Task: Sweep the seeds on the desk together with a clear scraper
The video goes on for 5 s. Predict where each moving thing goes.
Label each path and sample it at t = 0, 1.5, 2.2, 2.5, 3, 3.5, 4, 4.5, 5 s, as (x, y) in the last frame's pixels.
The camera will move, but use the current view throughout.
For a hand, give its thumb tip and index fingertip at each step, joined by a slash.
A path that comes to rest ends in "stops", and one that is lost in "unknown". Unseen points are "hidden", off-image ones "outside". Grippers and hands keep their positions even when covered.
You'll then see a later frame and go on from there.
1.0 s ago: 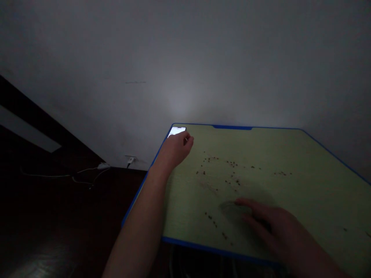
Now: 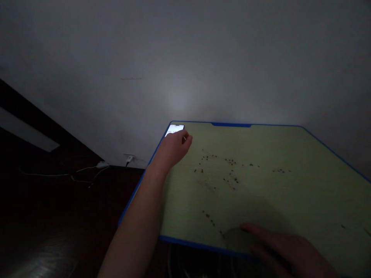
clear plastic scraper: (241, 242) (236, 234) (218, 214) (209, 224) (205, 236) (228, 191) (187, 173) (196, 167) (189, 171)
left hand: (192, 137)/(190, 144) (191, 139)/(190, 143) (192, 138)/(190, 144) (191, 139)/(190, 144) (191, 138)/(189, 144) (189, 137)/(188, 143) (182, 133)/(181, 139) stops
right hand: (260, 243)/(240, 230) (252, 232)/(231, 220) (225, 208)/(218, 199) (217, 216)/(206, 210) (215, 230)/(202, 228) (235, 189)/(231, 191) (194, 168)/(193, 171) (203, 164)/(200, 166) (195, 166)/(193, 169)

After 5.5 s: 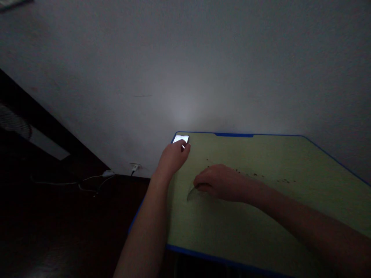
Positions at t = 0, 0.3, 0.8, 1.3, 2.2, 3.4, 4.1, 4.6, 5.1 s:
clear plastic scraper: (195, 192) (193, 184) (189, 189) (212, 202) (230, 226) (301, 200) (337, 202) (336, 228) (345, 228)
right hand: (202, 187)/(200, 192) (200, 179)/(197, 182) (195, 182)/(189, 187) (216, 194)/(208, 199) (235, 214)/(229, 226) (311, 195)/(301, 199) (355, 205)/(335, 201) (359, 241)/(330, 223) outside/(346, 227)

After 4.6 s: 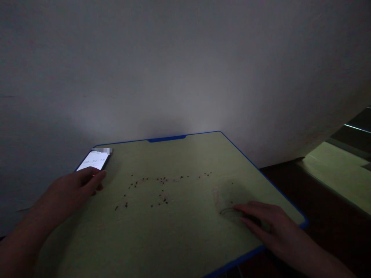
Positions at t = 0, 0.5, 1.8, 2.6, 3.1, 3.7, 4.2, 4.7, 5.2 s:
clear plastic scraper: (233, 213) (239, 209) (205, 157) (202, 153) (210, 158) (223, 165) (223, 176) (214, 204) (213, 240)
left hand: (104, 174)/(102, 184) (105, 174)/(101, 186) (102, 177)/(99, 189) (97, 174)/(98, 182) (95, 176)/(98, 184) (102, 175)/(101, 182) (105, 174)/(102, 183) (107, 175)/(104, 184) (109, 174)/(104, 184)
right hand: (243, 219)/(230, 211) (251, 211)/(240, 207) (207, 154)/(204, 155) (201, 157)/(202, 152) unknown

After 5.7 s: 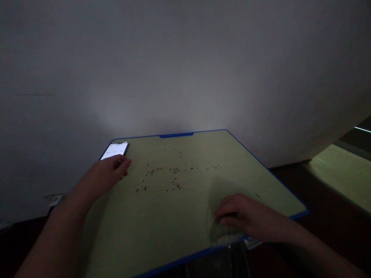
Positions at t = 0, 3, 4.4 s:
clear plastic scraper: (224, 232) (219, 158) (123, 220)
left hand: (131, 162)/(125, 171) (69, 147)/(83, 152) (56, 159)/(75, 170)
right hand: (222, 221)/(217, 227) (220, 158)/(220, 160) (126, 213)/(124, 220)

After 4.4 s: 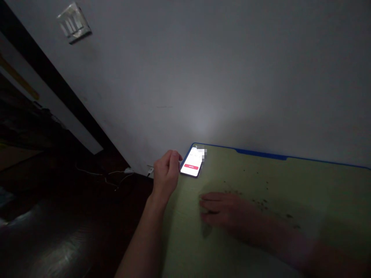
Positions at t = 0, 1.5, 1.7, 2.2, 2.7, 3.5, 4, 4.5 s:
clear plastic scraper: (206, 224) (235, 164) (246, 178) (270, 165) (261, 194) (243, 221) (295, 223) (270, 197)
small dark seeds: (258, 203) (258, 208) (258, 208) (258, 208) (256, 206) (278, 222) (295, 233) (289, 226)
left hand: (176, 153)/(182, 163) (185, 155)/(187, 167) (187, 155)/(188, 166) (190, 156)/(191, 167) (192, 156)/(193, 168) (187, 155)/(187, 167) (188, 156)/(188, 167) (190, 155)/(190, 166)
right hand: (210, 220)/(205, 223) (245, 163)/(237, 163) (258, 180)/(248, 180) (287, 171)/(272, 166) (278, 198)/(264, 197) (255, 217)/(240, 220) (306, 214)/(287, 219) (288, 206)/(266, 197)

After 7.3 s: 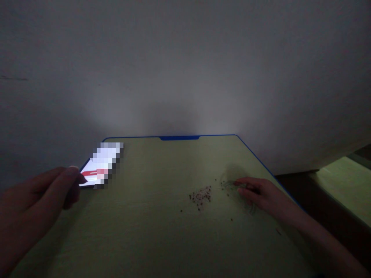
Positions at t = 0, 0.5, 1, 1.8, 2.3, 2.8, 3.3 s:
clear plastic scraper: (238, 192) (233, 194) (212, 176) (201, 142) (185, 154) (166, 167) (163, 160)
right hand: (239, 191)/(232, 187) (236, 194)/(231, 195) (212, 173)/(208, 176) (201, 144)/(203, 145) unknown

